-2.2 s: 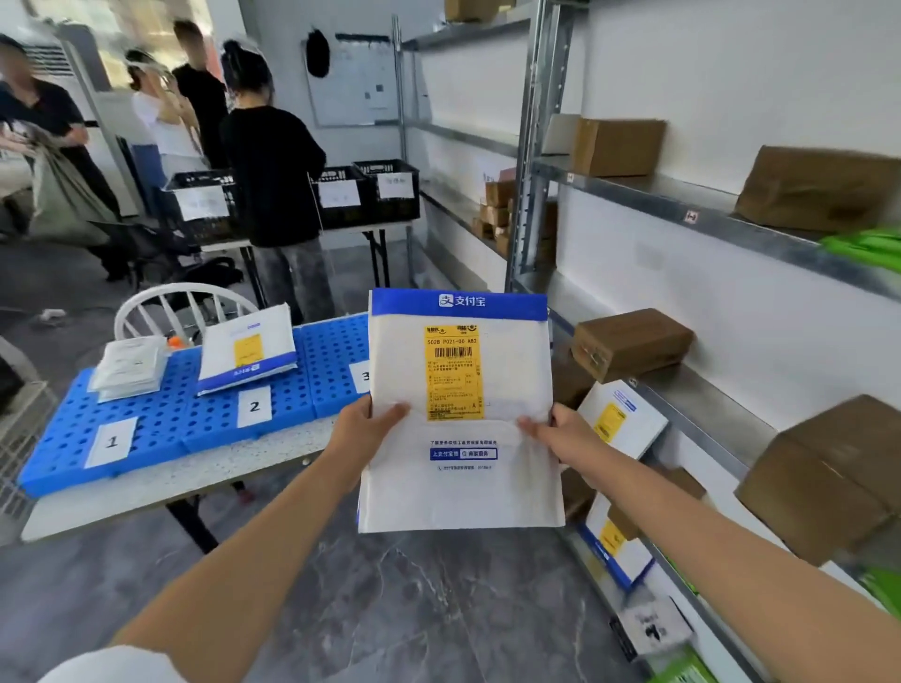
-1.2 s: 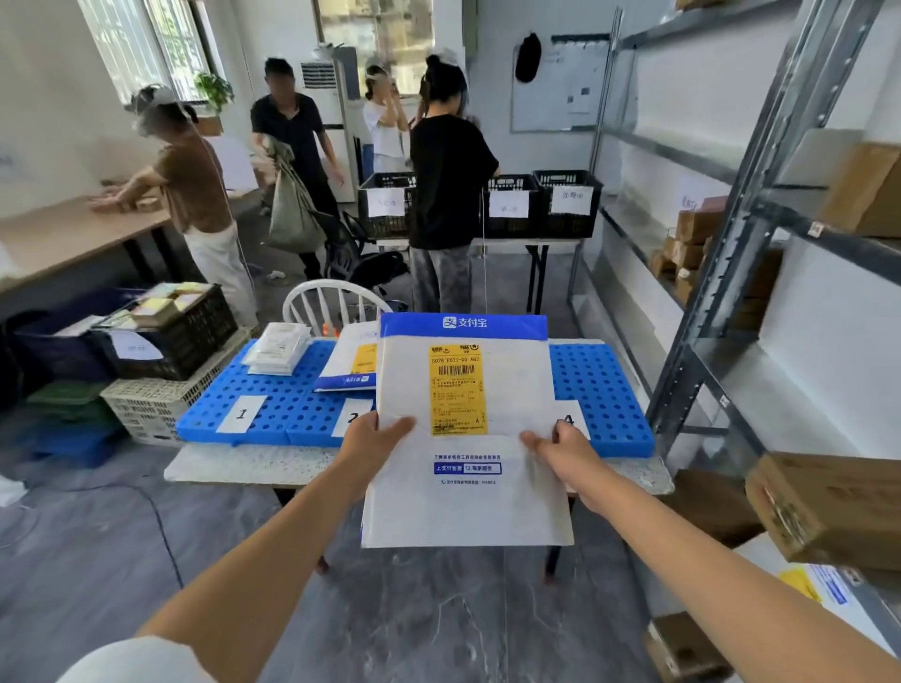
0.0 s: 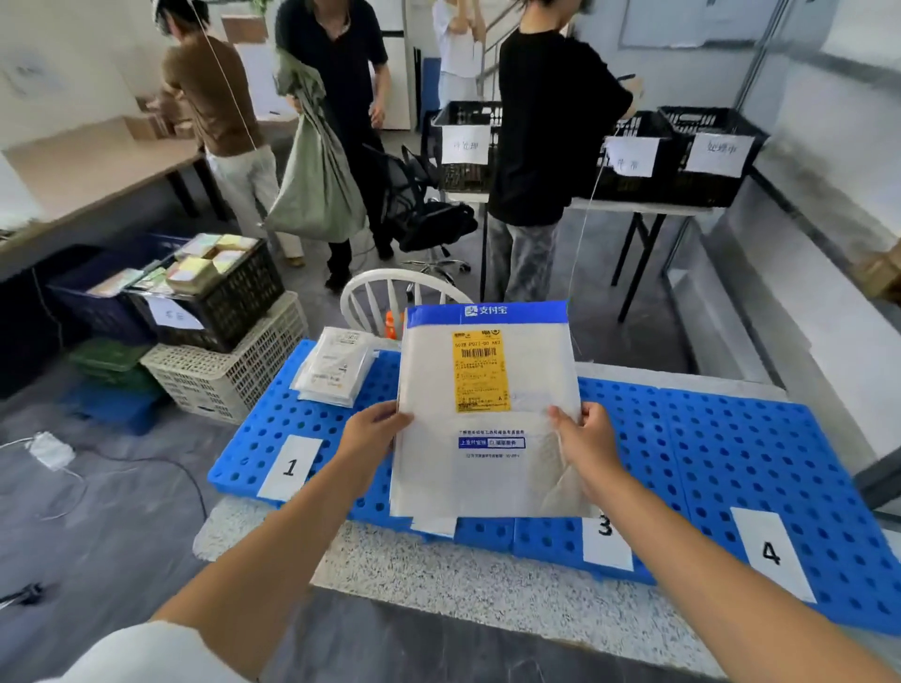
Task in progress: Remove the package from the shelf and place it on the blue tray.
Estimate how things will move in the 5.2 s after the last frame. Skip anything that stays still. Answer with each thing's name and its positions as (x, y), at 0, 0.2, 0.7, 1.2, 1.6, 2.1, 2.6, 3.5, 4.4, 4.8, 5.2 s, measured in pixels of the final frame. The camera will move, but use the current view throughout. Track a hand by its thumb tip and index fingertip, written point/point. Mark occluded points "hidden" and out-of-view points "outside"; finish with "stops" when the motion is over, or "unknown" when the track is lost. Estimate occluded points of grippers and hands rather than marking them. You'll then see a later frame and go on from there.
white and blue padded envelope: (487, 408) (482, 388) (470, 388) (468, 401) (478, 407) (479, 413) (472, 399) stops
left hand: (411, 419)/(413, 412) (418, 388)/(417, 379) (411, 366)/(410, 358) (404, 373)/(402, 370) (413, 376)/(411, 375) (415, 380)/(404, 371) (482, 352)/(488, 333) outside outside outside outside
right hand: (553, 404)/(566, 408) (549, 375)/(554, 381) (503, 377)/(527, 374) (480, 382)/(507, 378) (483, 386)/(510, 382) (499, 391)/(514, 380) (535, 356)/(553, 339) outside outside outside outside

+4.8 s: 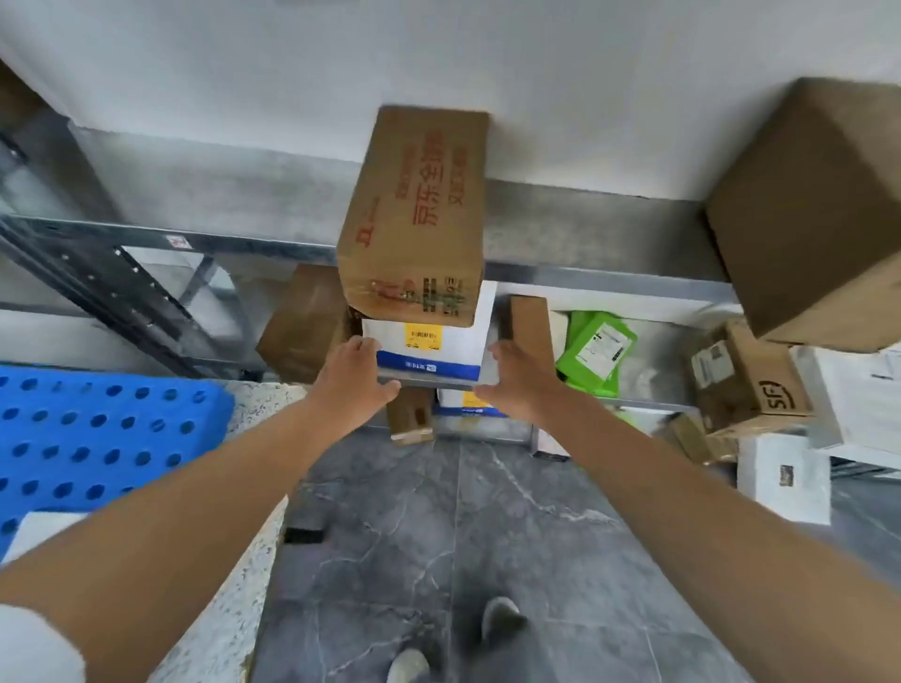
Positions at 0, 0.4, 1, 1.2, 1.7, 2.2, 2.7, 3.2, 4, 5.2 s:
white and blue padded envelope: (427, 332) (441, 322) (445, 328) (434, 339) (447, 389) (529, 628) outside hidden hidden hidden
left hand: (399, 379)/(377, 343) (405, 327)/(385, 324) (390, 327)/(387, 316) (375, 335)/(375, 325) (380, 368)/(383, 361) (401, 600)/(399, 573) unknown
right hand: (479, 388)/(491, 346) (479, 333)/(508, 305) (482, 327)/(493, 318) (475, 332)/(486, 331) (509, 363)/(527, 349) (639, 585)/(638, 578) outside unknown

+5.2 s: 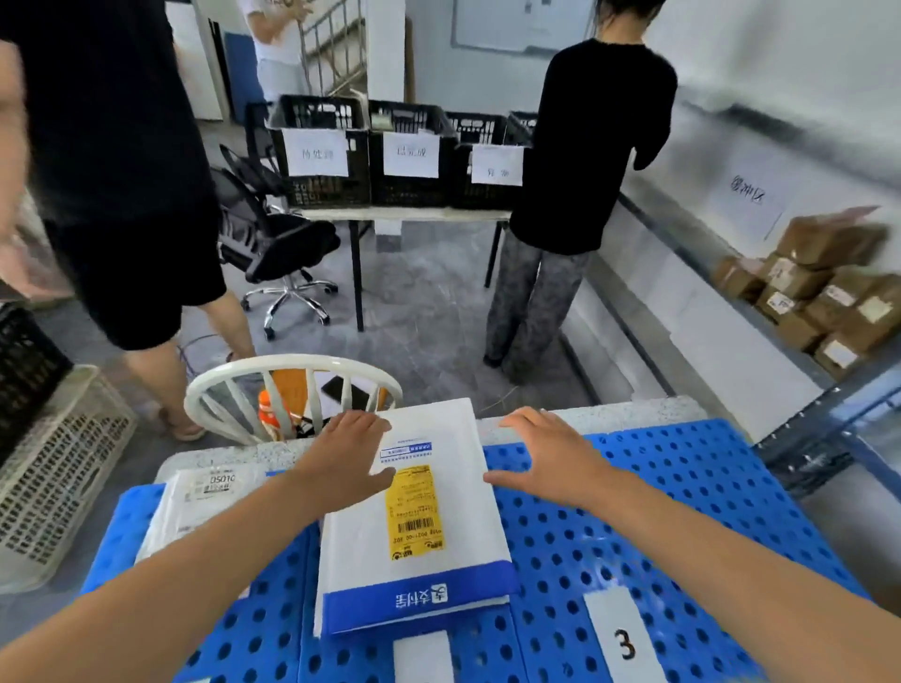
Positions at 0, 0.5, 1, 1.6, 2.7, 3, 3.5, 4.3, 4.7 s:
left hand: (400, 460)/(393, 417) (645, 555)/(647, 478) outside unknown
right hand: (480, 471)/(496, 416) (665, 571)/(695, 496) outside unknown

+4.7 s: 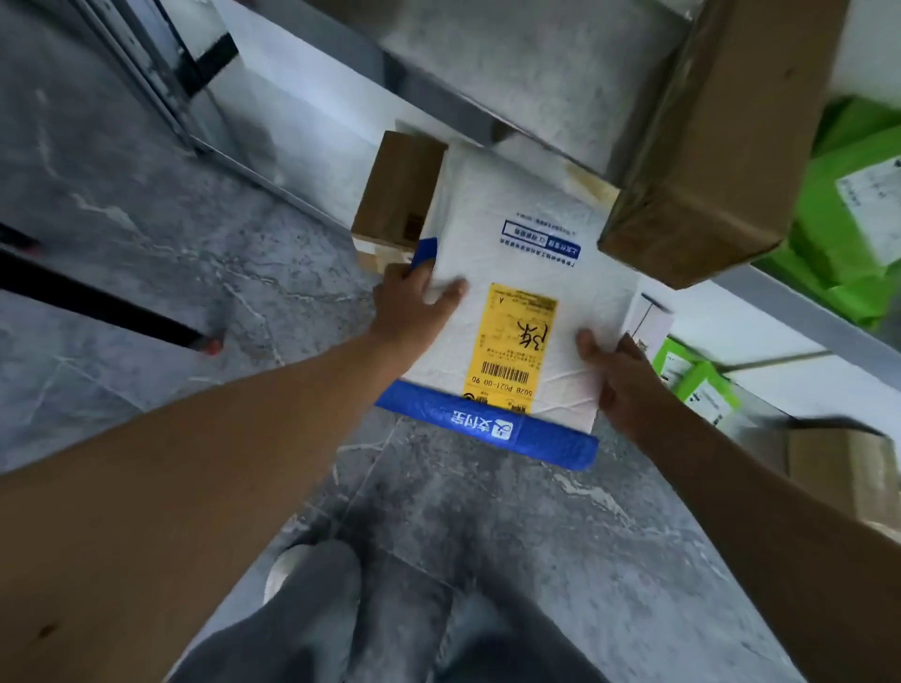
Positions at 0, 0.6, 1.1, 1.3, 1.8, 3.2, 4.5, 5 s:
white and blue envelopes with handwritten label: (518, 307) (452, 501) hidden hidden hidden hidden hidden hidden
left hand: (470, 279)/(449, 280) (284, 532)/(289, 517) unknown
right hand: (572, 335)/(571, 325) (563, 534)/(562, 495) unknown

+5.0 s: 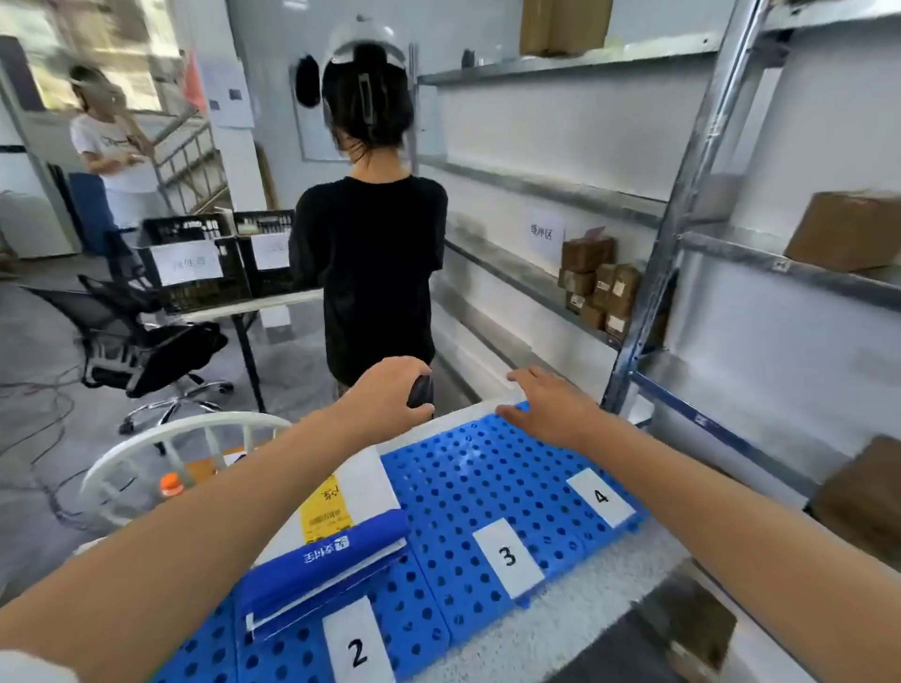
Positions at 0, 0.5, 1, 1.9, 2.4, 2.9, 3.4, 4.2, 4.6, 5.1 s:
left hand: (435, 404)/(431, 366) (774, 412)/(753, 338) outside outside outside outside outside outside outside outside
right hand: (496, 403)/(506, 370) (853, 413)/(873, 365) outside outside outside outside outside outside outside outside

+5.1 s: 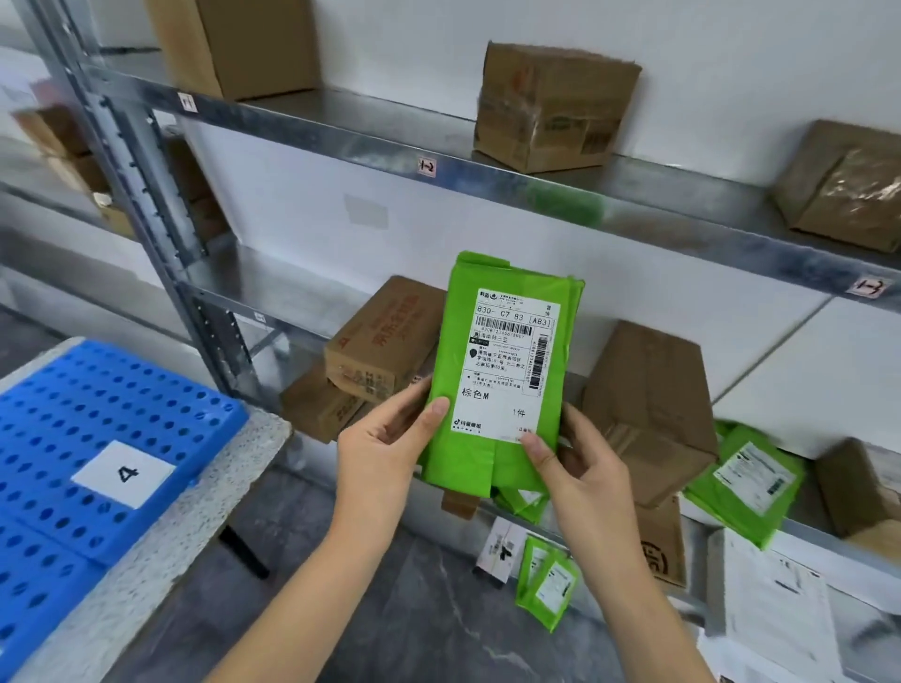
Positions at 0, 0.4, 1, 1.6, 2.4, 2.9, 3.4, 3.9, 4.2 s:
green mailer packages with white label: (503, 373) (389, 358) (102, 411) outside outside outside outside outside outside
left hand: (442, 406)/(434, 379) (322, 401)/(312, 374) outside outside outside outside outside outside outside
right hand: (523, 435)/(538, 393) (416, 411)/(425, 365) (125, 456)/(126, 396) outside outside outside outside outside outside

